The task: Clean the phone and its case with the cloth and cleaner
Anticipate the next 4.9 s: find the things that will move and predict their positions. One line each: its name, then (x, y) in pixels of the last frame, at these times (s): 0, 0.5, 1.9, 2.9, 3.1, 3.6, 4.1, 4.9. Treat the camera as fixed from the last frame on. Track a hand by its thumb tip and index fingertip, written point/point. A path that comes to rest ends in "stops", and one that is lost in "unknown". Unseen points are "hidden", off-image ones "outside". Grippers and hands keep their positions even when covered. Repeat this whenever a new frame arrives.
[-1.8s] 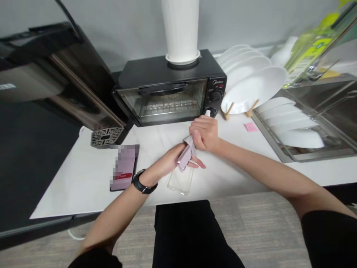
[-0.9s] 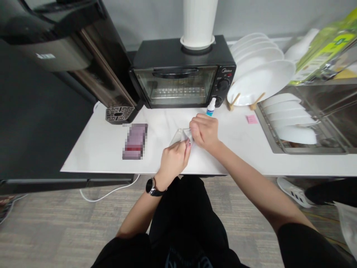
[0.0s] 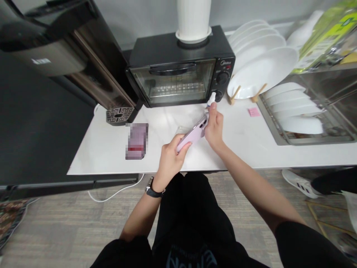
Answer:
lilac smartphone: (193, 135) (189, 138) (196, 130) (185, 138) (178, 133) (187, 144) (178, 136) (179, 140)
grey cleaning cloth: (207, 115) (203, 127) (208, 126) (189, 136) (183, 150) (191, 133) (181, 150) (183, 145)
left hand: (190, 143)/(190, 138) (188, 147)/(189, 143) (191, 148)/(187, 139) (183, 141)/(191, 133) (177, 136)/(184, 129) (182, 140)/(192, 131) (175, 138)/(184, 128) (175, 139)/(186, 130)
right hand: (213, 112)/(204, 121) (209, 114)/(203, 125) (207, 131)/(201, 127) (189, 147)/(189, 128) (182, 155)/(184, 131) (187, 152)/(185, 132) (173, 172)/(176, 143) (174, 170)/(177, 142)

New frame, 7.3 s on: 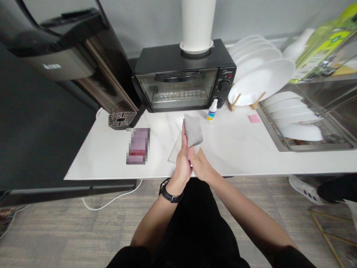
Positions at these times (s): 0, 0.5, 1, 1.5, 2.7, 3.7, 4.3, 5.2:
lilac smartphone: (186, 141) (180, 140) (186, 139) (173, 144) (184, 151) (190, 145) (189, 145) (186, 149)
grey cleaning cloth: (193, 131) (187, 152) (192, 156) (217, 149) stops
clear phone case: (175, 149) (175, 149) (175, 149) (175, 149) (188, 156) (193, 146) (192, 147) (189, 151)
left hand: (184, 140)/(186, 129) (177, 139)/(187, 131) (189, 142)/(192, 133) (170, 139)/(177, 131) (181, 145)/(183, 133) (196, 157)/(194, 141) (194, 157)/(194, 141) (188, 160)/(179, 143)
right hand: (186, 157)/(187, 134) (180, 170)/(183, 142) (186, 162)/(196, 138) (212, 148)/(207, 142) (197, 150)/(183, 129) (199, 146)/(186, 130) (198, 144)/(186, 133) (194, 143)/(184, 134)

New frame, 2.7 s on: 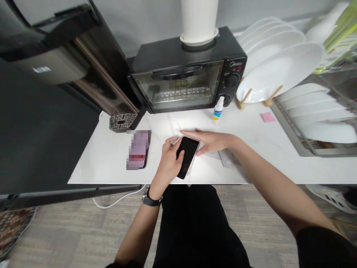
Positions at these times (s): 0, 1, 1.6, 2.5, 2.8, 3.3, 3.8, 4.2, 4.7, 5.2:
lilac smartphone: (186, 156) (192, 150) (192, 150) (188, 155) (188, 154) (188, 153) (189, 155) (187, 158) (188, 156) (181, 162)
grey cleaning cloth: (224, 156) (224, 156) (224, 156) (224, 156) (224, 156) (224, 156) (224, 156) (224, 156) (234, 133) (179, 144)
clear phone case: (190, 164) (196, 152) (194, 153) (191, 158) (190, 157) (189, 156) (190, 158) (187, 160) (187, 159) (177, 167)
left hand: (182, 150)/(185, 136) (200, 164)/(198, 145) (198, 164)/(197, 146) (190, 168)/(180, 148) (191, 172)/(183, 152) unknown
right hand: (201, 155)/(185, 132) (204, 150)/(188, 133) (202, 148)/(188, 136) (197, 147)/(186, 137) (193, 152)/(184, 137) (192, 152)/(184, 139) (194, 154)/(186, 141) (212, 127)/(206, 118) (231, 144)/(228, 137) (185, 166)/(185, 141)

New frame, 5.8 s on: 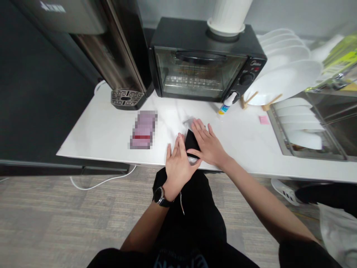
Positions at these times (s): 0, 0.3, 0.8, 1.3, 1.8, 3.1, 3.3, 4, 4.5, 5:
lilac smartphone: (192, 144) (195, 138) stops
grey cleaning cloth: (191, 124) (188, 138) (194, 133) (195, 139) (196, 140) (192, 137) (210, 120) (196, 127) stops
clear phone case: (192, 145) (195, 139) stops
right hand: (191, 149)/(194, 125) (195, 171)/(190, 142) (198, 168)/(195, 140) (197, 172)/(195, 146) (202, 168)/(197, 145) (200, 172)/(194, 147) (207, 146)/(205, 127) (194, 160)/(192, 135) (196, 160)/(192, 136) (196, 151)/(190, 134)

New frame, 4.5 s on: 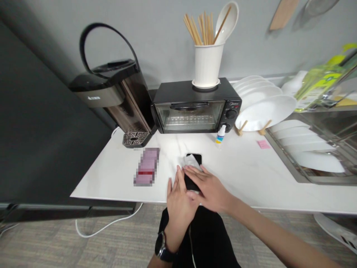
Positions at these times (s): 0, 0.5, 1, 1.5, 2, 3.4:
lilac smartphone: (193, 171) (194, 170) (199, 152) stops
grey cleaning cloth: (190, 162) (190, 163) (231, 166) (215, 174) (206, 177) (208, 199)
clear phone case: (193, 173) (194, 172) (199, 154) stops
left hand: (197, 192)/(184, 170) (197, 190)/(182, 170) (212, 169)/(199, 150) (211, 179)/(211, 177) (201, 186)/(204, 175) (194, 196)/(202, 196)
right hand: (194, 197)/(188, 172) (193, 187)/(186, 169) (245, 175)/(235, 164) (232, 176)/(225, 170) (226, 177)/(222, 167) (238, 199)/(231, 191)

